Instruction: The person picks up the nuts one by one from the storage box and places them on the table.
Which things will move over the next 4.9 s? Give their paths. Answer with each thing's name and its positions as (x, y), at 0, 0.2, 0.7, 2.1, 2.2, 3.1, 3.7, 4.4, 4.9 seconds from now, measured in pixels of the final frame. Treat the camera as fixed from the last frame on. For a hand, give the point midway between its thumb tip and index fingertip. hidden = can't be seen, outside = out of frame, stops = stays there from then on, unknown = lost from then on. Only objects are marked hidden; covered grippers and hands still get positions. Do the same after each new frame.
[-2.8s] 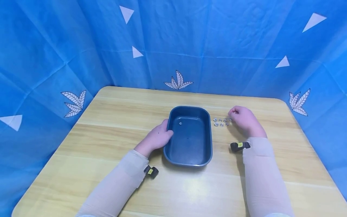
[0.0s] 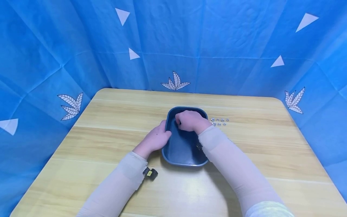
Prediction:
small silver hex nut: hidden hidden hidden hidden hidden (208, 115) (231, 111) (235, 117) (230, 121)
right hand: (177, 125) (179, 126) (181, 130) (181, 121) (183, 120) (209, 115) (231, 112) (234, 116) (230, 121)

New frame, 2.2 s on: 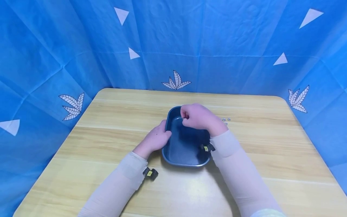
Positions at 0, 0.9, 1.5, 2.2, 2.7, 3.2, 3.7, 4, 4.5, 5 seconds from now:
small silver hex nut: hidden (209, 115) (232, 110) (237, 117) (231, 120) (230, 123) stops
right hand: (183, 120) (209, 115) (232, 111) (235, 115) (231, 121) (229, 122) (229, 123) (229, 123) (228, 122) (231, 120)

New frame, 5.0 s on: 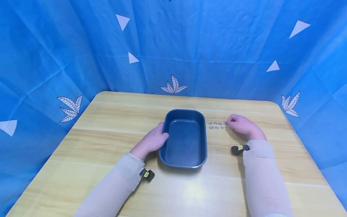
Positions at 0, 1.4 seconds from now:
left hand: (166, 127) (152, 108)
right hand: (227, 124) (232, 111)

